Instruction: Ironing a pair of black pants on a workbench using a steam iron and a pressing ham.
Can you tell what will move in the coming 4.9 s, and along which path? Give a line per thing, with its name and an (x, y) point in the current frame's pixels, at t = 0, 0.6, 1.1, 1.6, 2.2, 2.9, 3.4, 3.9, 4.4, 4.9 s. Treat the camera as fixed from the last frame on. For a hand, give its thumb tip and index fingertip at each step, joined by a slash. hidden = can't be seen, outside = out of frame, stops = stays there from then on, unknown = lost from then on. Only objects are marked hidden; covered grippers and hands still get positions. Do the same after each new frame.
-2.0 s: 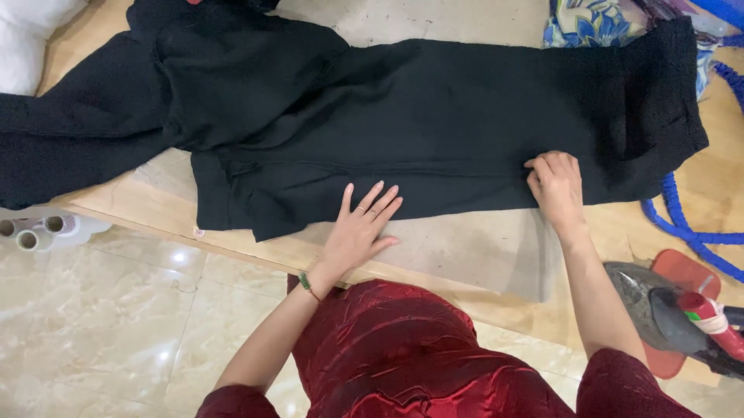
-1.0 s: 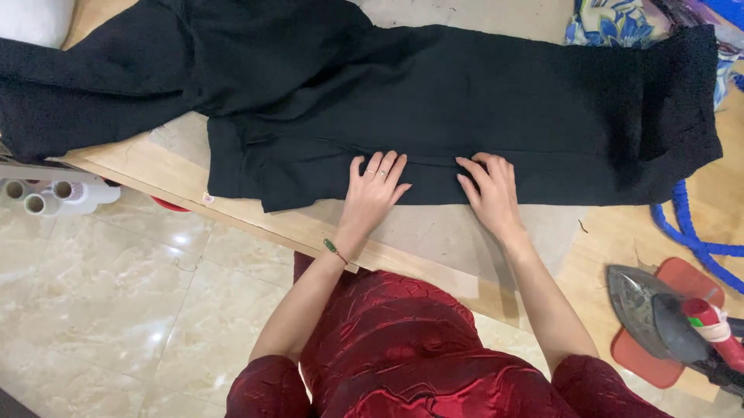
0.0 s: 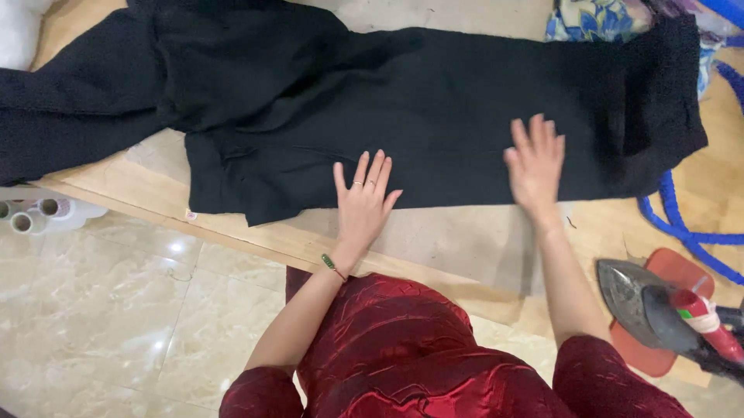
steam iron with blue hose: (663, 311) (663, 311) (612, 291) (499, 175) (472, 166) (449, 163) (482, 166) (526, 167) (510, 206) (659, 305)
left hand: (404, 190)/(390, 158) (401, 188)/(393, 155) (410, 191)/(395, 156) (408, 190)/(396, 156) (392, 184)/(373, 156) (351, 174)/(350, 169) (351, 173)/(351, 165) (352, 172)/(350, 164) (355, 174)/(355, 165) (294, 169)/(291, 160)
right hand: (508, 148)/(511, 119) (657, 287)/(690, 273) (631, 276)/(638, 260) (485, 175)/(495, 154) (446, 168)/(459, 147) (419, 166)/(433, 146) (458, 167)/(475, 148) (509, 171)/(525, 152) (492, 212)/(502, 193) (693, 291)/(693, 302)

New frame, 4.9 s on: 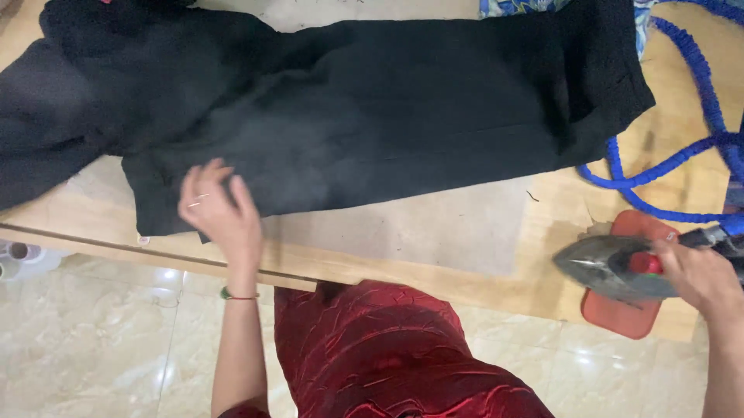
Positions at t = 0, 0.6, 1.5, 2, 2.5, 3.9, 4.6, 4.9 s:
black pants: (296, 116) (296, 116) (296, 116) (296, 116) (296, 116) (296, 116) (280, 114) (279, 122)
steam iron with blue hose: (628, 267) (607, 263) stops
wooden drawer: (145, 260) (114, 258) (60, 328) (37, 342) (25, 337) (38, 305) (64, 235) (64, 235)
olive-brown pressing ham: hidden hidden (5, 280) (5, 280) (67, 260) outside outside outside
left hand: (232, 180)/(229, 171) (180, 265)/(163, 275) (181, 314)/(127, 325) (45, 258)/outside (40, 238)/outside outside outside outside
right hand: (656, 249)/(659, 260) (559, 203)/(553, 199) (269, 333)/(265, 326) (220, 376)/(214, 339) (219, 372)/(218, 337) (232, 340)/(225, 310) (149, 157)/(130, 160) (134, 162)/(146, 159)

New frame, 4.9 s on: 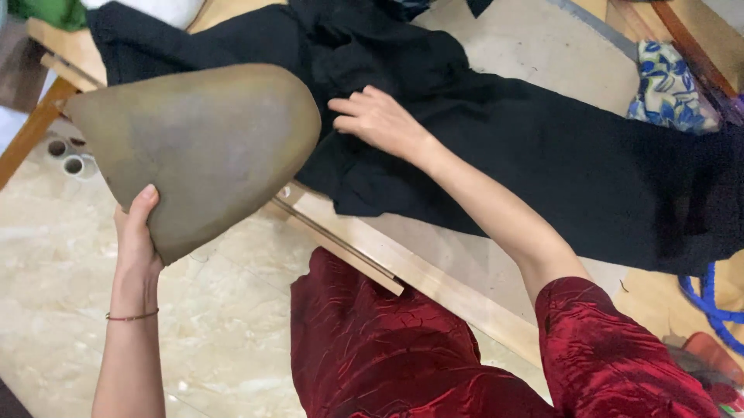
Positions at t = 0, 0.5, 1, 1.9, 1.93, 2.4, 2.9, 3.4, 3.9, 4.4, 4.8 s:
black pants: (453, 139) (430, 129) (413, 155) (406, 157) (406, 156) (417, 154) (430, 144) (430, 144) stops
olive-brown pressing ham: (198, 149) (265, 120) (401, 171) (441, 171) (441, 169) (459, 159) hidden hidden hidden hidden hidden
left hand: (151, 189)/(150, 170) (256, 158)/(243, 124) (340, 146)/(335, 116) (334, 147)/(339, 132) (341, 142)/(345, 127) (351, 139)/(360, 130) (376, 131)/(354, 128) (410, 207)/(412, 171) (420, 222)/(416, 186) (434, 229)/(438, 200) (476, 237)/(478, 205)
right hand: (337, 127)/(346, 128) (297, 136)/(297, 145) (442, 131)/(442, 105) (536, 177)/(525, 187) (536, 178)/(526, 191) (612, 131)/(611, 137) (496, 210)/(515, 192) (533, 218)/(547, 203) (496, 210)/(505, 192) (495, 211)/(494, 201) (533, 214)/(543, 198)

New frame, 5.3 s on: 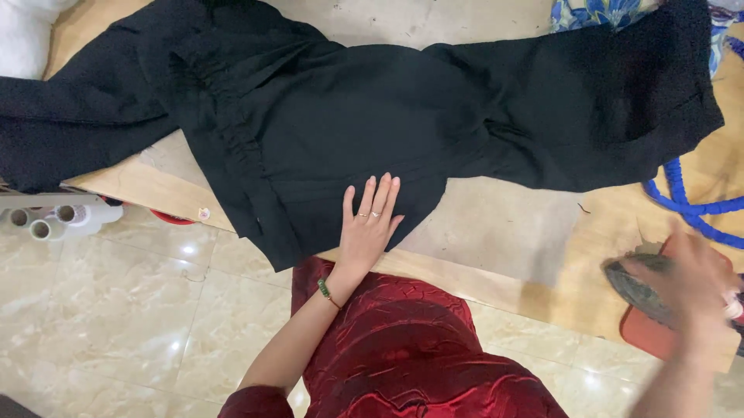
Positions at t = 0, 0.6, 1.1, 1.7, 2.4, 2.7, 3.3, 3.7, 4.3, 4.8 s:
steam iron with blue hose: (668, 293) (662, 293) (487, 211) (418, 210) (323, 220) (376, 223) (526, 235) (479, 206) (403, 206) (470, 232)
left hand: (401, 214)/(396, 181) (394, 213)/(391, 184) (391, 213)/(388, 186) (255, 203)/(242, 196) (250, 202)/(254, 203) stops
right hand: (625, 264)/(663, 230) (670, 294)/(685, 286) (485, 219)/(517, 196) (410, 215)/(438, 193) (302, 230)/(333, 200) (362, 231)/(397, 203) (526, 214)/(571, 211) (476, 194)/(515, 179) (389, 228)/(416, 202) (463, 243)/(493, 221)

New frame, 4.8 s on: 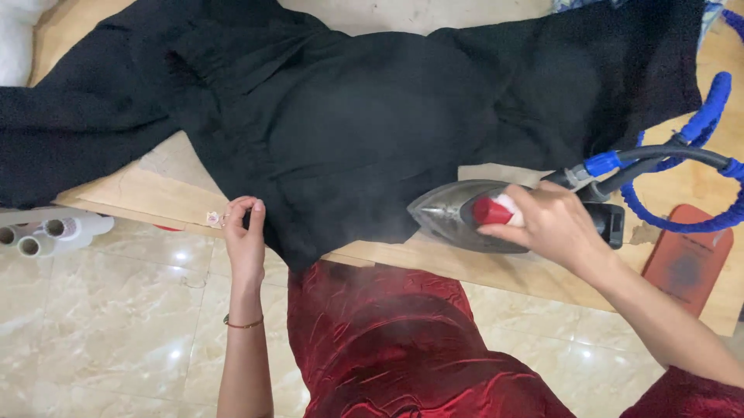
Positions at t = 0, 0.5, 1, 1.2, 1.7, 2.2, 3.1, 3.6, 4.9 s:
black pants: (337, 122) (338, 121) (334, 123) (335, 123) (331, 120) (331, 119) (342, 123) (334, 124) (352, 144)
steam iron with blue hose: (494, 217) (513, 187) (510, 186) (533, 185) (426, 194) (385, 200) (642, 246) (684, 256) (680, 263)
left hand: (261, 203)/(263, 203) (263, 204)/(266, 206) (261, 205)/(265, 208) (261, 204)/(265, 207) (259, 204)/(264, 206) (259, 204)/(264, 207) (257, 203)/(264, 205) (256, 199)/(256, 199) (322, 208)/(302, 201)
right hand: (484, 229)/(513, 204) (509, 166)/(528, 161) (504, 173)/(527, 161) (526, 163)/(546, 160) (402, 210)/(429, 179) (363, 223)/(389, 183) (674, 220)/(665, 211) (728, 228)/(717, 250) (485, 74)/(484, 89)

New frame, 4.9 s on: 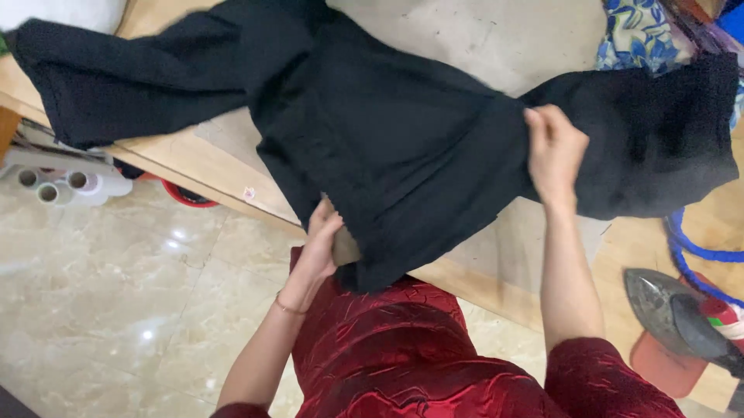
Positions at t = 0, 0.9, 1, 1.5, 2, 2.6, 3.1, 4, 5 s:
black pants: (389, 151) (432, 157) (429, 159) (410, 153) (400, 159) (406, 163) (407, 160) (410, 153) (413, 155)
olive-brown pressing ham: (349, 246) (375, 219) (361, 214) (337, 177) hidden hidden hidden hidden hidden
left hand: (355, 202)/(333, 195) (382, 211)/(361, 186) (376, 204)/(353, 180) (341, 148)/(335, 152) (300, 216)/(293, 209) (340, 161)/(318, 152) (340, 138)/(335, 130) (405, 173)/(397, 159) (353, 134)/(320, 109)
right hand: (530, 109)/(526, 123) (382, 141)/(391, 136) (373, 107)/(383, 109) (449, 132)/(456, 113) (505, 216)/(501, 202) (503, 165)/(502, 161) (499, 121)/(493, 133) (473, 158)/(458, 155) (493, 158)/(491, 147)

